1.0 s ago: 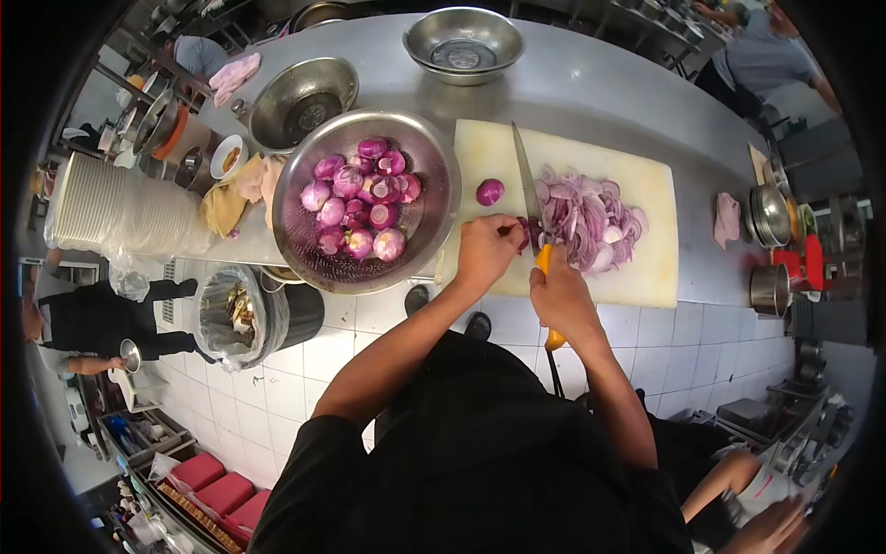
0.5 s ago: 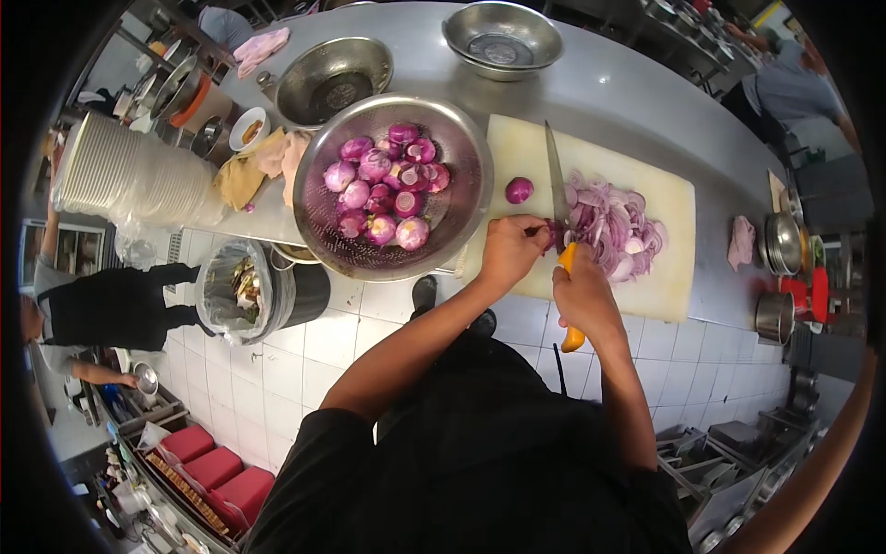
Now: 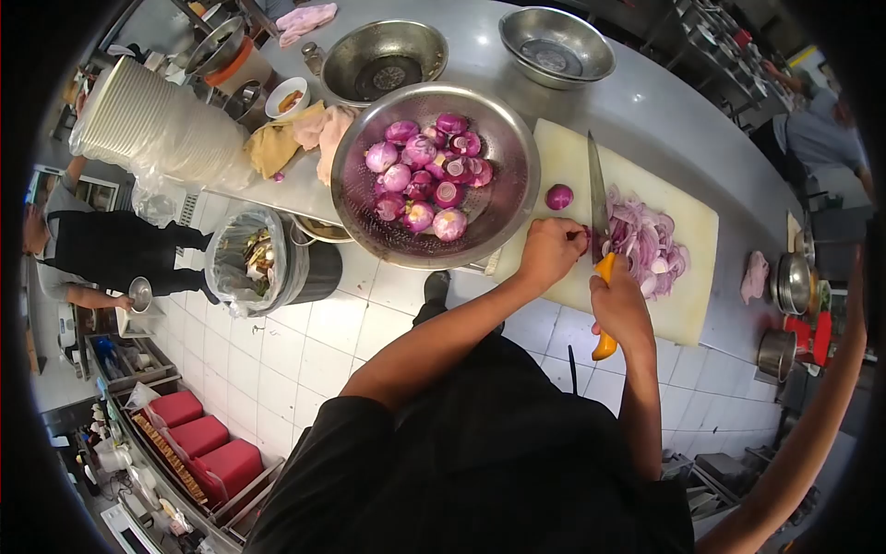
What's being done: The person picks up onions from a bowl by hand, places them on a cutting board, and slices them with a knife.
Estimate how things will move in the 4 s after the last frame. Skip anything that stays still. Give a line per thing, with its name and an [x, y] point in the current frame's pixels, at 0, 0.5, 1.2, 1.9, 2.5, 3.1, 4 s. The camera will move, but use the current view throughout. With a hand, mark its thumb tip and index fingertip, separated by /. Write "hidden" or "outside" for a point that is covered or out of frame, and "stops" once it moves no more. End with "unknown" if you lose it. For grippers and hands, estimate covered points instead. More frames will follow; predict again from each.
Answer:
chef's knife with orange handle: [601, 235] [599, 230] [603, 250] [606, 254] [595, 237] [602, 251] [604, 221]
right hand: [597, 277]/[605, 267] [595, 272]/[603, 264] [601, 289]/[608, 279] [604, 292]/[611, 285] [587, 281]/[596, 273] [600, 293]/[606, 283] [591, 251]/[611, 243]

